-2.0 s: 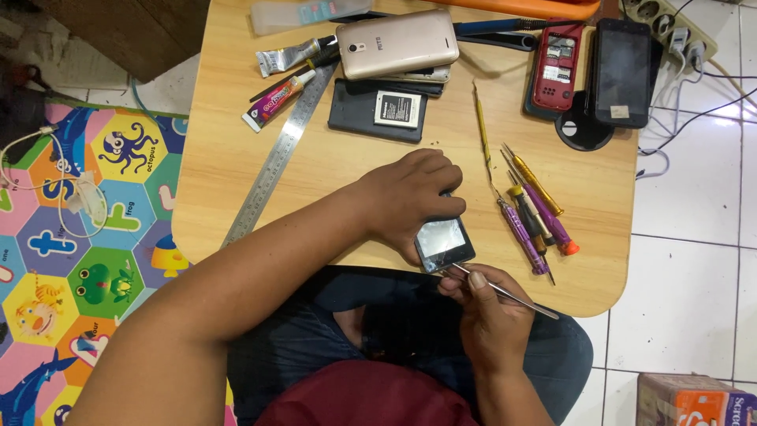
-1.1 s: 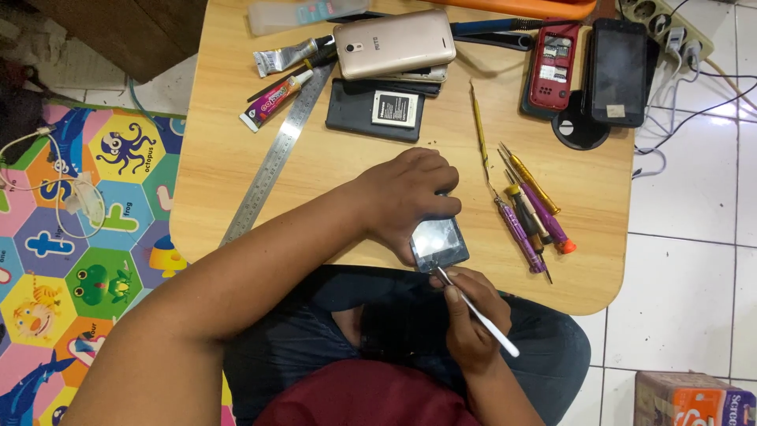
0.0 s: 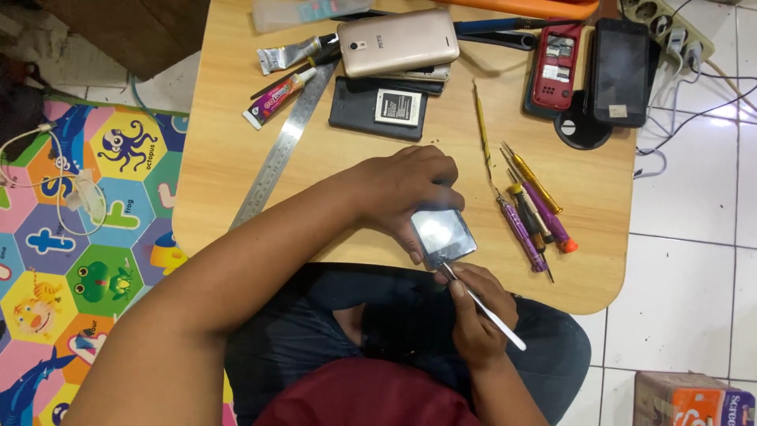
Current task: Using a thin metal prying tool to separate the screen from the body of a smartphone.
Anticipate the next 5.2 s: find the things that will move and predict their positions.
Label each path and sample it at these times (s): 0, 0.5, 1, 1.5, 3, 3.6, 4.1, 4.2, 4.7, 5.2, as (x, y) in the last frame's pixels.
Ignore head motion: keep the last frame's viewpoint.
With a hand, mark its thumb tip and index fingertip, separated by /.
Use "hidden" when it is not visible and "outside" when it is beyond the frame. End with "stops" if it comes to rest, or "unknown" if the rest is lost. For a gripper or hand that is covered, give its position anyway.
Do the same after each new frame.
black smartphone with cracked screen: (440, 230) (444, 228) (444, 228) (446, 227) (440, 226) (451, 240) (455, 232) (455, 229) stops
silver metal tweezers with flat prying end: (485, 306) (484, 312) (477, 317) (490, 312) (549, 321) (574, 287) (558, 302) (554, 304) (504, 336) (487, 329)
left hand: (415, 265)/(457, 211) (422, 267)/(458, 208) (422, 269)/(457, 208) (424, 266)/(458, 207) (425, 261)/(458, 201) (435, 270)/(470, 224) (462, 289)/(466, 203) (462, 284)/(469, 199) (444, 278)/(473, 204) (448, 280)/(473, 204)
right hand: (454, 283)/(448, 272) (458, 286)/(455, 273) (454, 288)/(449, 277) (460, 285)/(454, 273) (537, 326)/(533, 285) (537, 280)/(550, 275) (527, 285)/(528, 283) (524, 287)/(527, 287) (482, 305)/(485, 308) (471, 303)/(473, 303)

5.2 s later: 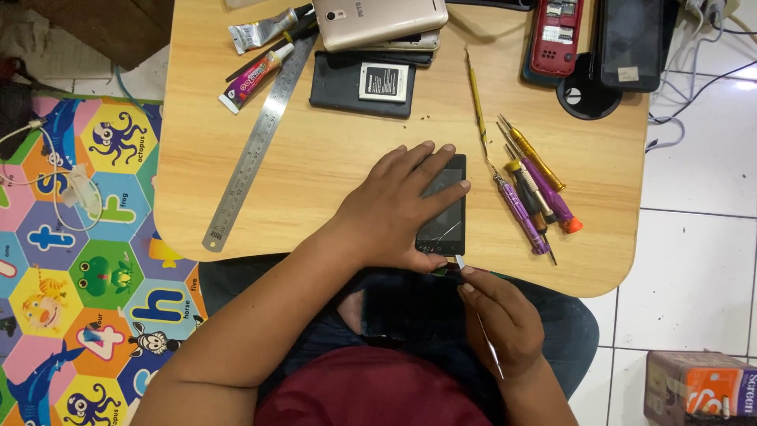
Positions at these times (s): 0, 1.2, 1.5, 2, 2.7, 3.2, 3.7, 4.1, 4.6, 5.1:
black smartphone with cracked screen: (442, 208) (442, 225) (441, 230) (439, 236) (443, 231) (439, 241) (438, 243) (445, 219) stops
silver metal tweezers with flat prying end: (480, 317) (481, 330) (479, 322) (460, 302) (461, 279) (470, 242) (476, 232) (463, 222) stops
left hand: (441, 266)/(465, 185) (423, 277)/(466, 197) (422, 277)/(466, 197) (413, 281)/(470, 211) (417, 288)/(472, 190) (416, 296)/(471, 194) (409, 291)/(473, 207) (450, 265)/(436, 173) (435, 251)/(438, 168) (434, 249)/(441, 170)
right hand: (464, 290)/(465, 290) (465, 315)/(464, 309) (464, 304)/(462, 299) (449, 285)/(450, 281) (459, 317)/(458, 270) (481, 280)/(482, 250) (488, 263)/(484, 253) (461, 270)/(474, 232) (470, 249)/(482, 217) (467, 230)/(477, 203)

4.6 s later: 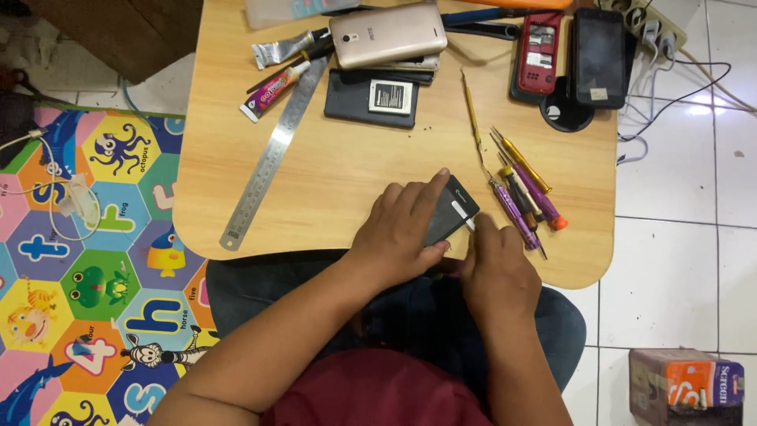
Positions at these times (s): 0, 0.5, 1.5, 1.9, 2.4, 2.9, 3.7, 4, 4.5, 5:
silver metal tweezers with flat prying end: (467, 220) (464, 216) (473, 226) (476, 219) (472, 213) (475, 213) (471, 224) (472, 227) (478, 203) (478, 201)
left hand: (440, 245)/(444, 168) (439, 244)/(447, 170) (446, 238)/(447, 173) (449, 238)/(446, 185) (445, 240)/(454, 180) (444, 237)/(454, 173) (434, 241)/(447, 172) (437, 244)/(454, 174) (457, 239)/(449, 176) (454, 236)/(447, 172)
right hand: (471, 244)/(480, 215) (468, 226)/(475, 203) (478, 252)/(482, 234) (487, 242)/(487, 216) (474, 223)/(480, 198) (478, 219)/(481, 197) (498, 254)/(479, 235) (487, 255)/(477, 231) (484, 224)/(483, 204) (482, 212)/(481, 181)

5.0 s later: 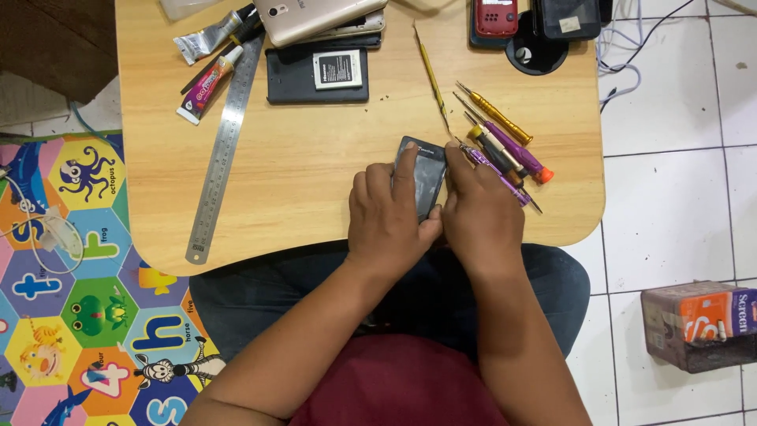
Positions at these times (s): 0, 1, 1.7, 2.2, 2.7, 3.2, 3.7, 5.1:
black smartphone with cracked screen: (423, 180) (415, 175) (418, 173) (417, 181) (407, 179) (401, 174) (403, 171) (401, 166)
silver metal tweezers with flat prying end: (450, 171) (446, 169) (449, 169) (443, 173) (438, 176) (430, 184) (431, 179) (433, 170)
left hand: (431, 212)/(409, 146) (425, 202)/(392, 117) (418, 205)/(400, 118) (408, 219)/(405, 135) (401, 213)/(396, 145) (410, 202)/(392, 138) (415, 200)/(394, 141) (419, 191)/(380, 136)
right hand: (457, 182)/(451, 149) (451, 170)/(446, 176) (450, 178)/(450, 174) (462, 188)/(441, 165) (463, 186)/(446, 177) (443, 198)/(439, 187) (447, 186)/(441, 183) (444, 179)/(444, 170)

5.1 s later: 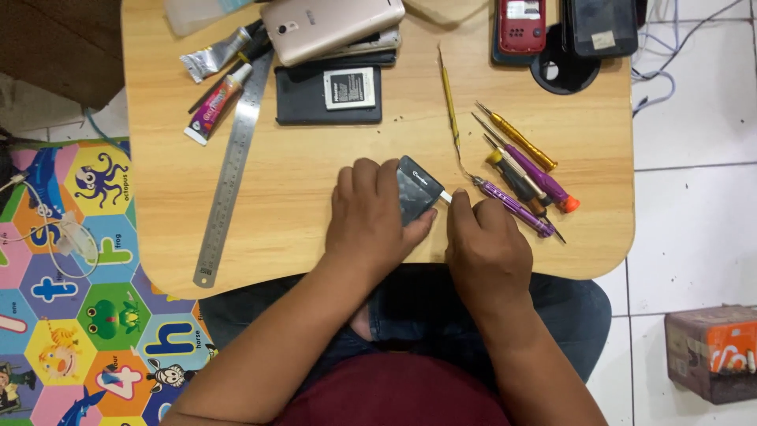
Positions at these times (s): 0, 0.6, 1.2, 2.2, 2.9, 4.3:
black smartphone with cracked screen: (413, 193) (415, 186) (414, 229) (418, 248) (404, 274) (389, 294)
silver metal tweezers with flat prying end: (447, 198) hidden hidden hidden (442, 246) (442, 271)
left hand: (432, 219)/(392, 162) (439, 203)/(386, 164) (419, 223)/(417, 186) (384, 236)/(439, 200) (369, 270)/(438, 244) (352, 276)/(407, 276)
right hand: (459, 208)/(458, 198) (448, 197)/(454, 163) (461, 216)/(450, 214) (465, 229)/(448, 226) (461, 252)/(447, 246) (454, 277)/(468, 264)

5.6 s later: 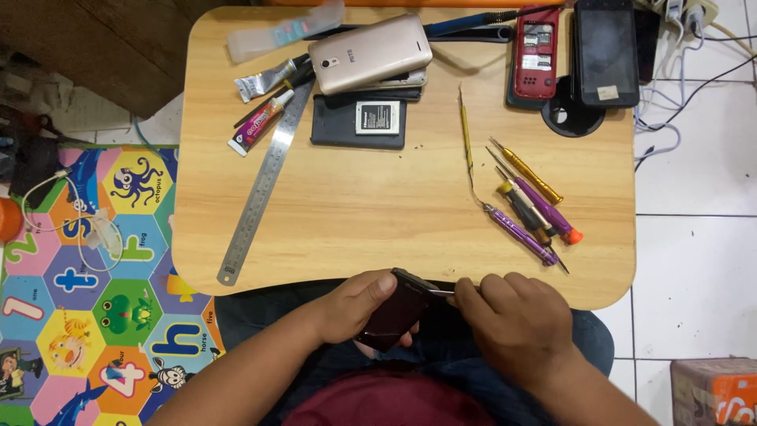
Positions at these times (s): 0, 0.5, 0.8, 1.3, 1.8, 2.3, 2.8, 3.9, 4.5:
black smartphone with cracked screen: (395, 311) (422, 303) (422, 301) (412, 313) (401, 322) (398, 302) (422, 233) stops
silver metal tweezers with flat prying end: (444, 292) (448, 295) (451, 295) (450, 304) (453, 312) (456, 285) (463, 244) stops
left hand: (392, 272)/(421, 309) (403, 284)/(429, 299) (406, 284)/(431, 296) (409, 288)/(433, 311) (415, 283)/(425, 330) (422, 251)/(430, 312) (416, 271)/(415, 213) (440, 264)/(420, 204) (440, 265)/(421, 205)
right hand: (456, 286)/(474, 296) (469, 290)/(474, 293) (472, 292)/(477, 293) (467, 291)/(487, 313) (457, 309)/(485, 313) (467, 291)/(482, 290) (481, 260)/(480, 259) (469, 252)/(474, 257) (467, 254)/(470, 249)

